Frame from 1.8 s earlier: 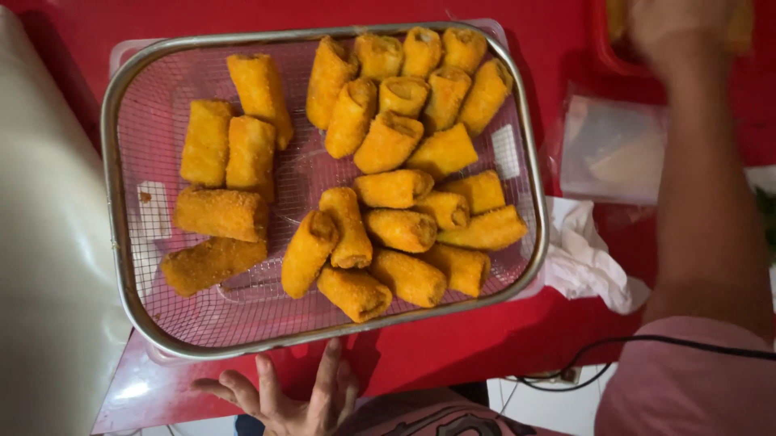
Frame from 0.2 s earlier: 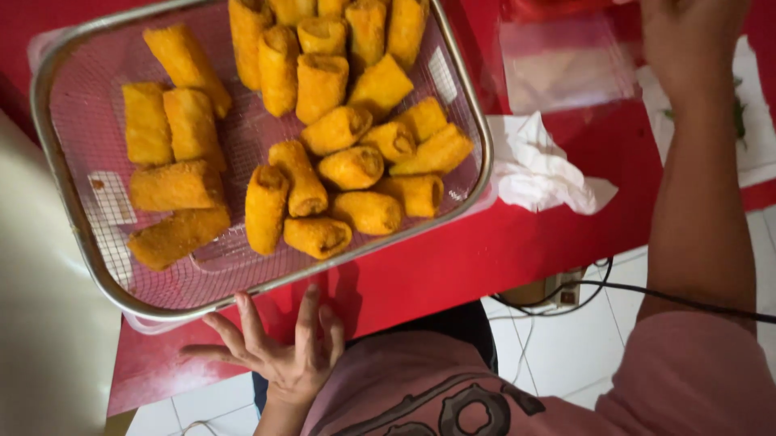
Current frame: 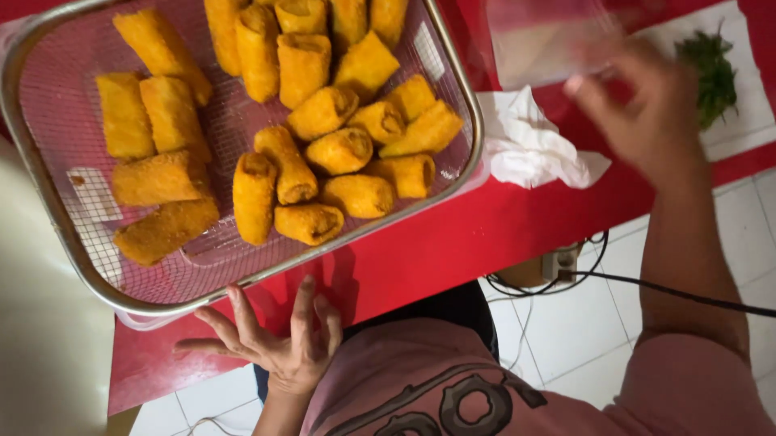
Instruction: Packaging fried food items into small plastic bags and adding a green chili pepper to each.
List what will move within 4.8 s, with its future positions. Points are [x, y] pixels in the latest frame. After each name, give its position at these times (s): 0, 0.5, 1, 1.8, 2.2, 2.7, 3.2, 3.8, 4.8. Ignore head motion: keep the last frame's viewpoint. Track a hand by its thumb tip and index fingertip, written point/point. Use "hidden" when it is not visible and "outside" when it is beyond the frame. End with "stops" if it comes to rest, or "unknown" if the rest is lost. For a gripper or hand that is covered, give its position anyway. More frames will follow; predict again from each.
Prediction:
small clear plastic bag: hidden hidden [607, 15] [339, 297] [337, 299] [338, 325] [326, 333] [343, 272] [302, 364]
left hand: [321, 300]/[307, 279] [317, 302]/[312, 282] [334, 334]/[334, 326] [302, 338]/[319, 199] [315, 342]/[335, 197] [297, 301]/[315, 288] [332, 292]/[335, 290] [276, 298]/[299, 246] [215, 336]/[275, 287]
right hand: [579, 85]/[577, 43] [558, 88]/[539, 55] [648, 35]/[646, 28] [368, 239]/[361, 200] [343, 237]/[341, 176] [383, 248]/[383, 232] [399, 343]/[368, 320] [399, 336]/[312, 259] outside/[310, 366]

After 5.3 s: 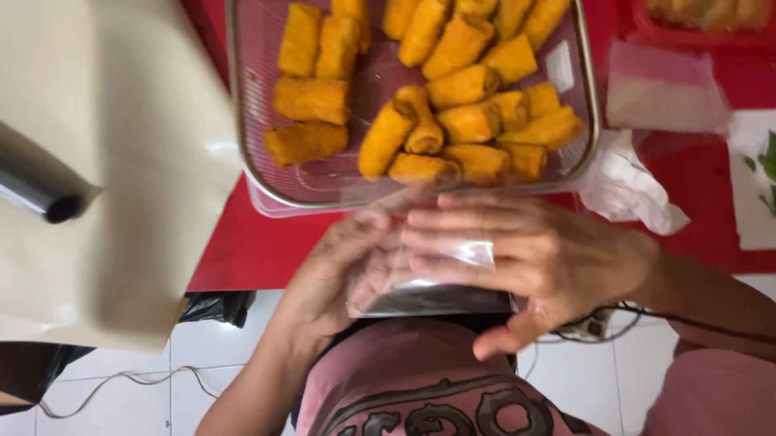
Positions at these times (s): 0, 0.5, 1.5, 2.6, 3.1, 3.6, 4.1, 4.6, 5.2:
small clear plastic bag: [418, 248] [447, 230] [438, 231] [354, 191] [330, 181] [315, 168] [331, 146] [357, 138] [367, 148]
breaded fried roll: [457, 47] [457, 47] [457, 47] [457, 47] [457, 47] [465, 35] [476, 32] [475, 75] [458, 89]
left hand: [383, 220]/[422, 190] [413, 237]/[422, 228] [372, 208]/[408, 202] [274, 190]/[324, 177] [236, 184]/[285, 173] [213, 174]/[275, 162] [224, 144]/[304, 124] [264, 119]/[337, 113] [283, 125]/[356, 109]
right hand: [475, 346]/[419, 263] [518, 297]/[459, 230] [461, 308]/[401, 242] [617, 187]/[611, 156] [644, 77]/[655, 52] [476, 39]/[506, 19] [487, 18]/outside [532, 56]/outside [501, 93]/[528, 20]

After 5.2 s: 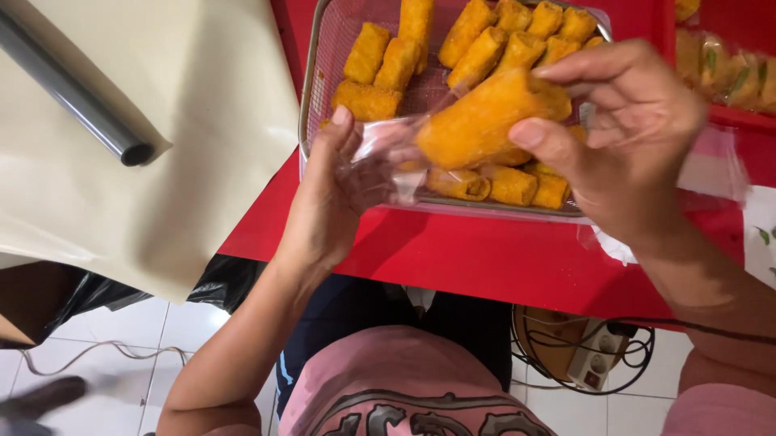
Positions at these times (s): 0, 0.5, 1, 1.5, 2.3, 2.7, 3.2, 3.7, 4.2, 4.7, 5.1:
small clear plastic bag: [400, 157] [394, 161] [403, 152] [404, 153] [422, 156] [435, 165] [434, 179] [427, 220] [413, 209] [420, 185] [410, 185]
breaded fried roll: [491, 119] [467, 129] [464, 115] [456, 136] [443, 150] [444, 160] [432, 176] [412, 222] [407, 212] [407, 190] [393, 199]
left hand: [337, 121]/[395, 124] [333, 125]/[394, 135] [325, 129]/[380, 130] [319, 130]/[386, 126] [323, 166]/[402, 115] [353, 170]/[408, 119] [328, 166]/[390, 122] [318, 183]/[405, 138] [317, 165]/[416, 124] [352, 171]/[396, 133] [395, 199]/[389, 119]
right hand: [525, 131]/[556, 77] [500, 129]/[518, 83] [500, 109]/[524, 65] [489, 130]/[499, 91] [468, 142]/[470, 98] [467, 143]/[460, 114] [451, 162]/[439, 136] [448, 145]/[426, 126] [451, 236]/[427, 168] [451, 138]/[450, 135] [446, 205]/[433, 145]

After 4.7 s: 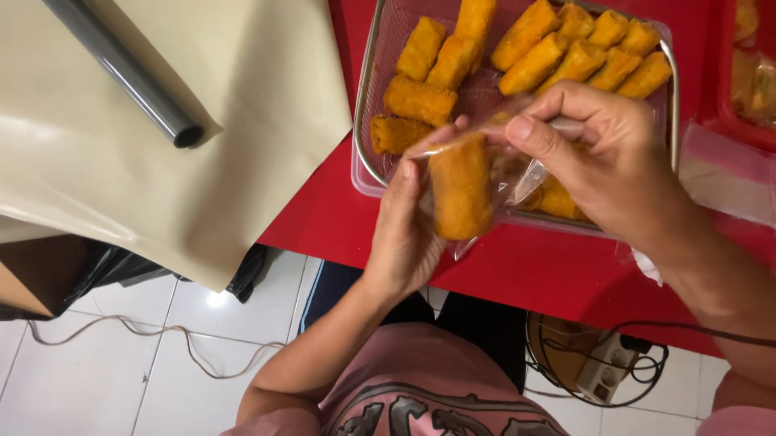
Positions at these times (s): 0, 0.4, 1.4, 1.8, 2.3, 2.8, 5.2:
small clear plastic bag: [475, 184] [469, 184] [490, 162] [504, 145] [508, 161] [497, 166] [463, 128]
breaded fried roll: [461, 188] [449, 196] [453, 187] [466, 188] [486, 189] [496, 197] [459, 181]
left hand: [410, 164]/[454, 129] [457, 198]/[449, 113] [457, 163]/[470, 135] [442, 152]/[467, 119] [450, 151]/[471, 143] [476, 190]/[471, 150] [465, 196]/[454, 155]
right hand: [515, 139]/[514, 136] [507, 208]/[501, 146] [487, 236]/[491, 160] [510, 234]/[508, 177] [553, 215]/[551, 182] unknown

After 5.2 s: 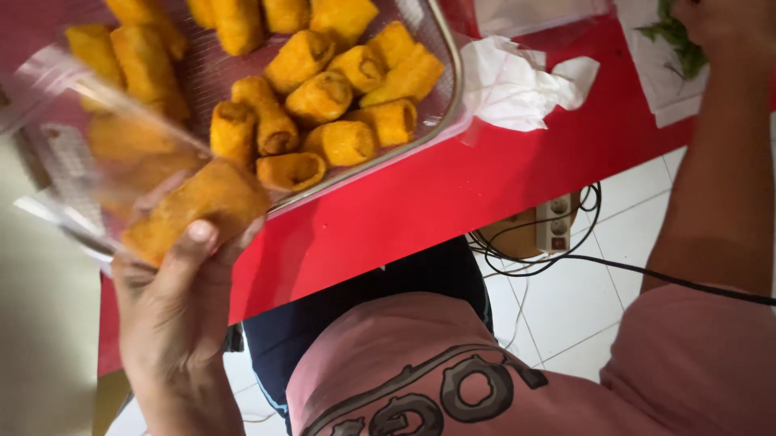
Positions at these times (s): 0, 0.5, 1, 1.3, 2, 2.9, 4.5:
small clear plastic bag: [139, 163] [188, 177] [268, 191] [232, 207] [229, 196] [236, 192] [196, 218]
breaded fried roll: [196, 214] [220, 223] [252, 239] [231, 240] [234, 244] [254, 237] [216, 254]
green chili pepper: hidden hidden [456, 87] [362, 140] [206, 226] [233, 223] [195, 234]
left hand: [201, 233]/[181, 183] [262, 247]/[211, 180] [282, 265]/[253, 195] [265, 271]/[224, 190] [246, 262]/[244, 211] [162, 212]/[179, 169] [122, 220]/[152, 173]

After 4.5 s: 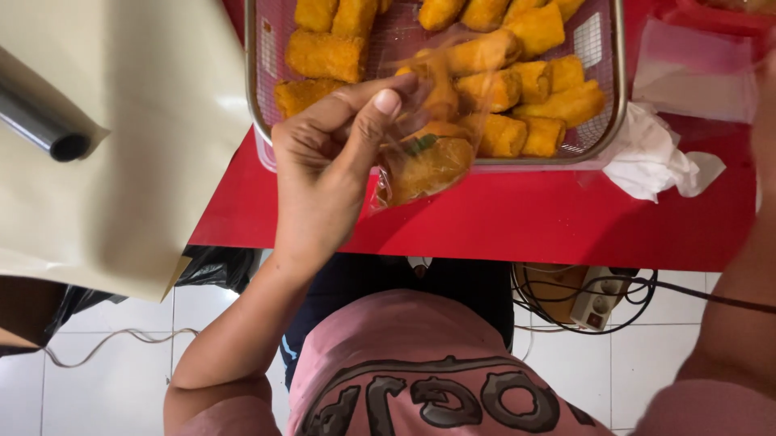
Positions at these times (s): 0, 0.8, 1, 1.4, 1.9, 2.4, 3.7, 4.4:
small clear plastic bag: [430, 131] [486, 133] [509, 140] [486, 148] [478, 153] [471, 160] [454, 176] [450, 177]
breaded fried roll: [427, 167] [471, 178] [490, 188] [474, 191] [472, 182] [464, 188] [446, 174] [442, 172]
green chili pepper: [421, 144] [464, 150] [487, 159] [475, 160] [469, 153] [465, 155] [450, 133] [446, 133]
left hand: [392, 104]/[409, 82] [417, 99]/[444, 80] [444, 106]/[471, 90] [434, 109]/[462, 87] [422, 159]/[447, 133] [425, 159]/[443, 144] [379, 143]/[381, 155] [367, 140]/[377, 130]
right hand: outside/[747, 34] [766, 46]/outside [638, 154]/[636, 148] [529, 180]/[508, 159] [531, 166]/[504, 137] [522, 178]/[481, 117] [517, 171]/[484, 153] [545, 181]/[488, 175]

